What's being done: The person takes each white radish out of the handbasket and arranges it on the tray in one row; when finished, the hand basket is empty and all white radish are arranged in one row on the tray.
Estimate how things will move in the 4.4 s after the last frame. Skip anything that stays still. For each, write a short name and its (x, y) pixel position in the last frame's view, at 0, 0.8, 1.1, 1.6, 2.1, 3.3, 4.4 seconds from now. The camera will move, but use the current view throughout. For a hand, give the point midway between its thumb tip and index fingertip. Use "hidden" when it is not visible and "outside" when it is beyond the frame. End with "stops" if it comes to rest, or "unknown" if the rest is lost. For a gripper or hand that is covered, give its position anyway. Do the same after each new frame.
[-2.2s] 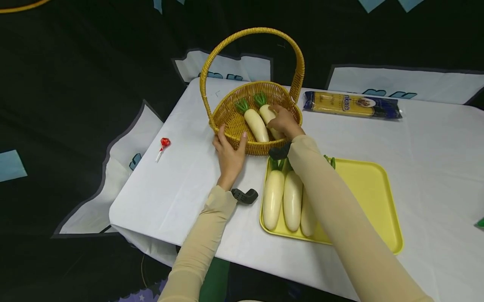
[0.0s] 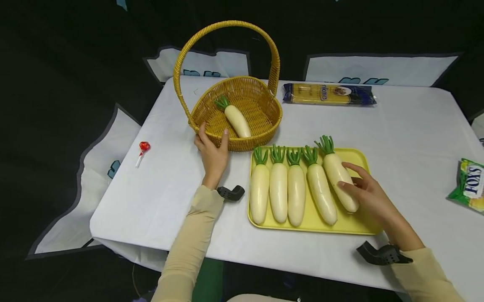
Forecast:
white radish with green leaves: (339, 179) (333, 192) (335, 192) (327, 180) stops
right hand: (334, 170) (330, 183) (326, 178) (306, 146) (257, 113) (230, 122) (255, 103)

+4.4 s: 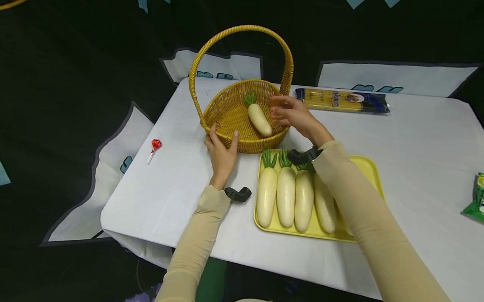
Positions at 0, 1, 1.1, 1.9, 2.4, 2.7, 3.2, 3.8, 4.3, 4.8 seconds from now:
white radish with green leaves: (259, 118) (259, 118) (259, 118) (252, 122) (252, 123) (252, 119) (261, 105) (275, 100) (338, 139) (371, 183)
right hand: (266, 106) (257, 105) (255, 103) (242, 122) (242, 121) (244, 117) (253, 103) (268, 96) (329, 132) (361, 174)

